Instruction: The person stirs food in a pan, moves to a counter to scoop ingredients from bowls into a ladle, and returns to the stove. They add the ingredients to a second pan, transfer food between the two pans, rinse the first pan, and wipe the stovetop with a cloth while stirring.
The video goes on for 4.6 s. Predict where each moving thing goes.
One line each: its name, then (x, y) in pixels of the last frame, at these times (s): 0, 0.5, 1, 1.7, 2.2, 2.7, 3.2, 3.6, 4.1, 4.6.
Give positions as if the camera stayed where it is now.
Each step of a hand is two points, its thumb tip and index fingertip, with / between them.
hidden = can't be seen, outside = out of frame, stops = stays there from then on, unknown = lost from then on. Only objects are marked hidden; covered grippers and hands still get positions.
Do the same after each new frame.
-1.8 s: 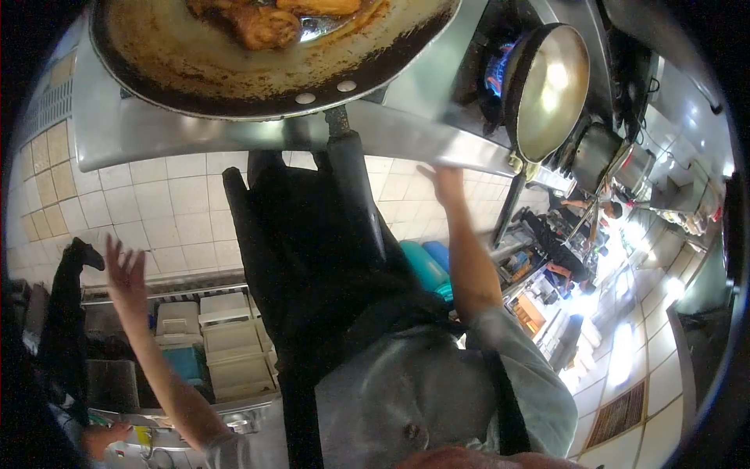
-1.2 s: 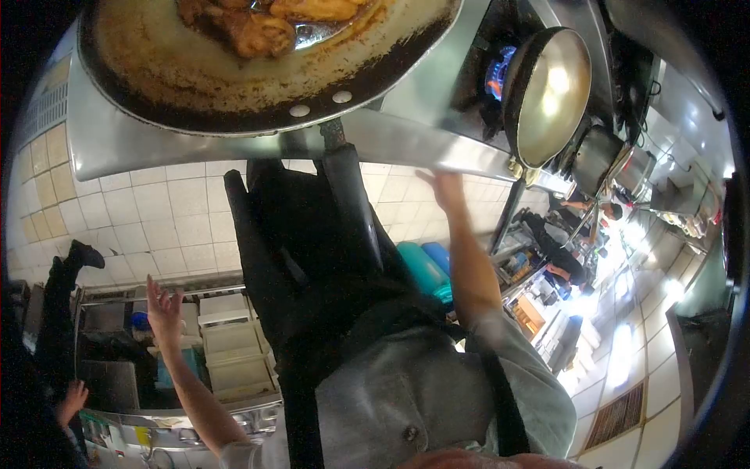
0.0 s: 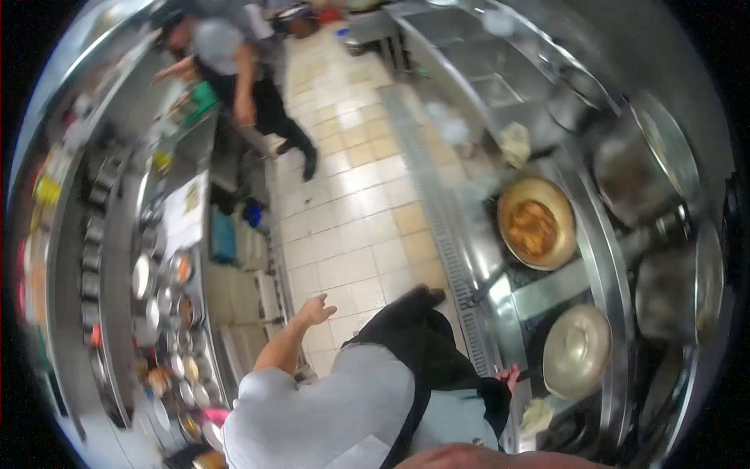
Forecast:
long steel ladle with wooden handle: hidden hidden hidden hidden (564, 69) (566, 63) (544, 155) (535, 206) (491, 376) (500, 464)
left hand: (336, 306)/(324, 292) (324, 303)/(313, 292) (314, 232)/(307, 215) (416, 188)/(426, 220) (566, 67)/(577, 98) (586, 95)/(582, 96) (479, 193)/(486, 179) (430, 272)/(455, 242) (360, 298)/(368, 299) (450, 366)/(456, 350)
right hand: (521, 366)/(514, 360) (501, 370)/(492, 356) (427, 291)/(457, 281) (495, 264)/(505, 250) (506, 213)/(514, 218) (502, 226)/(509, 232) (510, 198)/(533, 186) (474, 235)/(500, 224) (418, 378)/(439, 374) (439, 464)/(454, 458)

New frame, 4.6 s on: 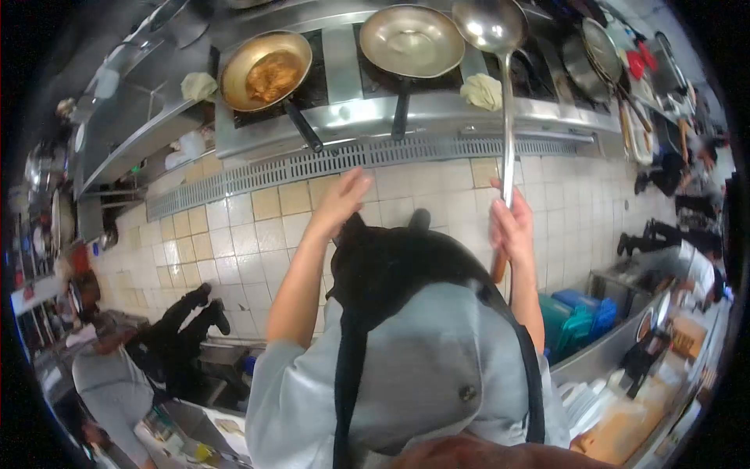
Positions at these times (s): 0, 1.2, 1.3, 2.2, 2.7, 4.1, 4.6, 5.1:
long steel ladle with wooden handle: (507, 123) (509, 40) (529, 25) outside outside (489, 50) (480, 58) (505, 18)
left hand: (365, 176)/(359, 169) (387, 111)/(376, 113) (368, 119)/(364, 125) (401, 264)/(399, 265) (391, 269)/(390, 273) (369, 260)/(360, 275) (390, 399)/(401, 398) (389, 279)/(382, 283)
right hand: (495, 198)/(491, 180) (517, 74)/(513, 70) (537, 56)/(530, 46) (550, 2)/(551, 5) outside/(542, 1) (520, 85)/(507, 69) (518, 93)/(502, 84) (548, 51)/(524, 40)

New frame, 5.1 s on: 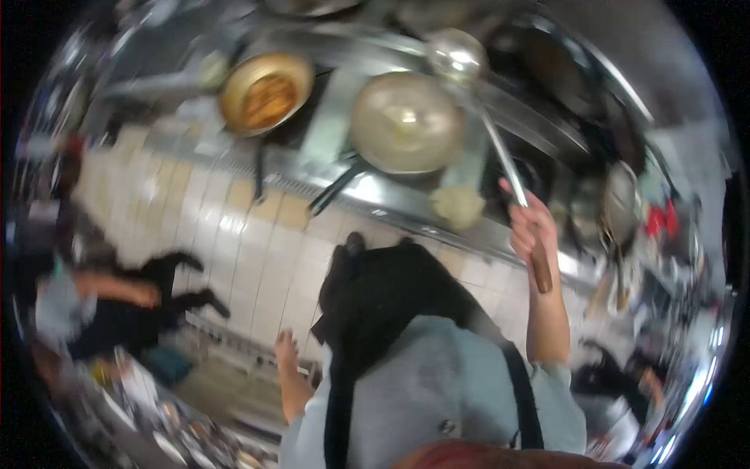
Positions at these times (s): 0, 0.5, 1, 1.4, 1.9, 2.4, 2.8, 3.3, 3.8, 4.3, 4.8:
long steel ladle with wooden handle: (497, 147) (579, 118) (568, 118) (569, 110) (580, 125) (486, 163) (466, 191) (361, 208) (203, 364) (160, 381) (127, 386)
left hand: (290, 327)/(286, 326) (289, 336)/(291, 337) (301, 352)/(299, 351) (301, 340)/(303, 340) (295, 322)/(292, 320) (289, 315)/(286, 317) (287, 340)/(282, 342) (364, 394)/(363, 396) (283, 439)/(279, 436) outside outside
right hand: (525, 206)/(508, 179) (575, 140)/(575, 138) (564, 131)/(562, 132) (570, 127)/(567, 126) (585, 139)/(574, 129) (508, 211)/(496, 189) (471, 219)/(464, 199) (413, 254)/(388, 225) (224, 370)/(223, 358) (170, 383)/(169, 372) (125, 377)/(130, 374)

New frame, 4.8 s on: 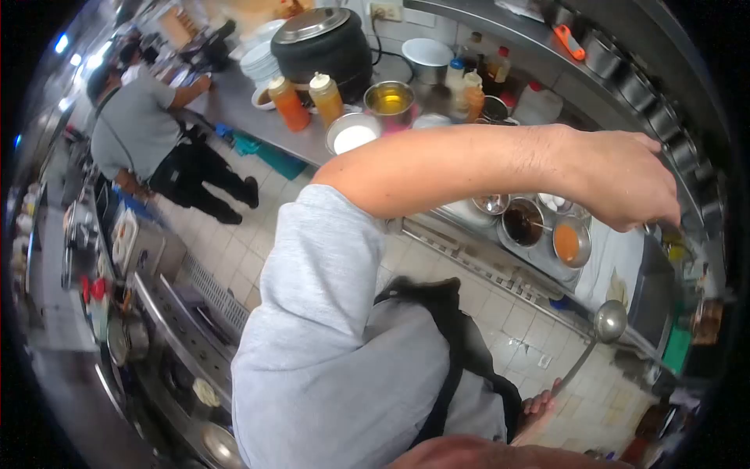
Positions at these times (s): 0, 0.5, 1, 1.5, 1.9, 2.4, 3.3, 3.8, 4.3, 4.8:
long steel ladle with wooden handle: (577, 366) (625, 299) (637, 305) (644, 308) (642, 303) (641, 309) (631, 320) (639, 314) (635, 310) (626, 302)
left hand: (648, 220)/(653, 217) (668, 174)/(673, 177) (659, 78)/(660, 75) (644, 99)/(645, 100) (683, 118)/(686, 109) (708, 190)/(693, 163) (709, 175)/(691, 155) (713, 171)/(701, 161) (641, 255)/(633, 251) (697, 144)/(694, 138)
right hand: (554, 396)/(558, 379) (613, 335)/(612, 323) (628, 337)/(619, 328) (634, 340)/(626, 331) (634, 334)/(625, 325) (630, 337)/(623, 329) (618, 346)/(615, 337) (634, 343)/(626, 333) (632, 339)/(624, 325) (621, 335)/(612, 325)

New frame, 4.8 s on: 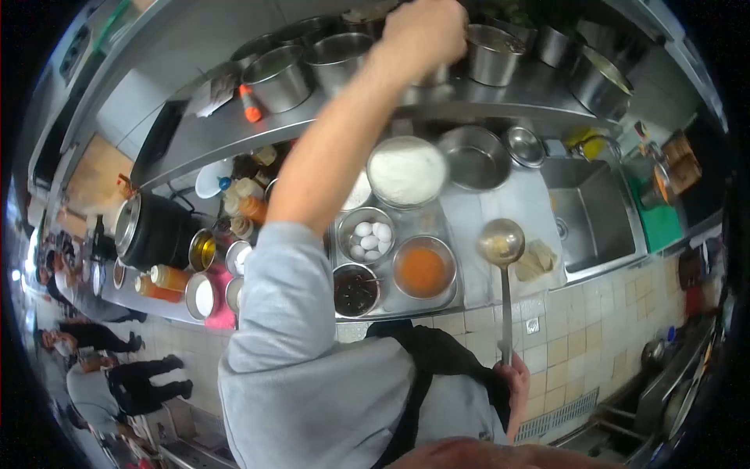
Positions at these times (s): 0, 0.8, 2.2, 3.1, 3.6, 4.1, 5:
pinch of minced garlic: (500, 246) (509, 246) (499, 246) hidden hidden (518, 246) hidden
handful of chopped red onion: hidden hidden (418, 35) (474, 203) (483, 252) (520, 248) (506, 250)
left hand: (468, 36)/(461, 32) (432, 58)/(428, 50) (433, 30)/(422, 35) (500, 243)/(493, 239) (493, 240)/(503, 236) (476, 45)/(454, 36) (482, 15)/(466, 33)

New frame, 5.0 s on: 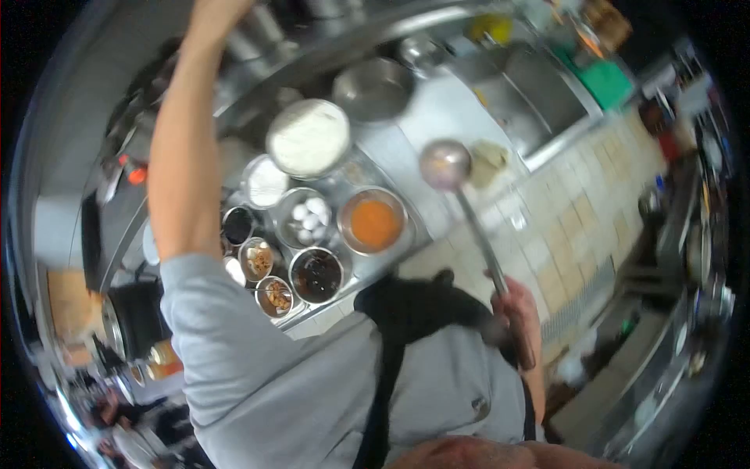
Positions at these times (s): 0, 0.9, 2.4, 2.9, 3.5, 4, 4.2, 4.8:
long steel ladle with wooden handle: (478, 234) (509, 258) outside outside outside outside outside outside
handful of chopped red onion: (445, 166) (469, 185) outside outside stops
left hand: outside (328, 46)/(318, 24) (459, 366)/(465, 360) (509, 349)/(507, 345) (491, 435)/(495, 427) outside outside unknown
right hand: (503, 294)/(488, 272) (521, 309)/(511, 290) outside outside outside outside outside outside

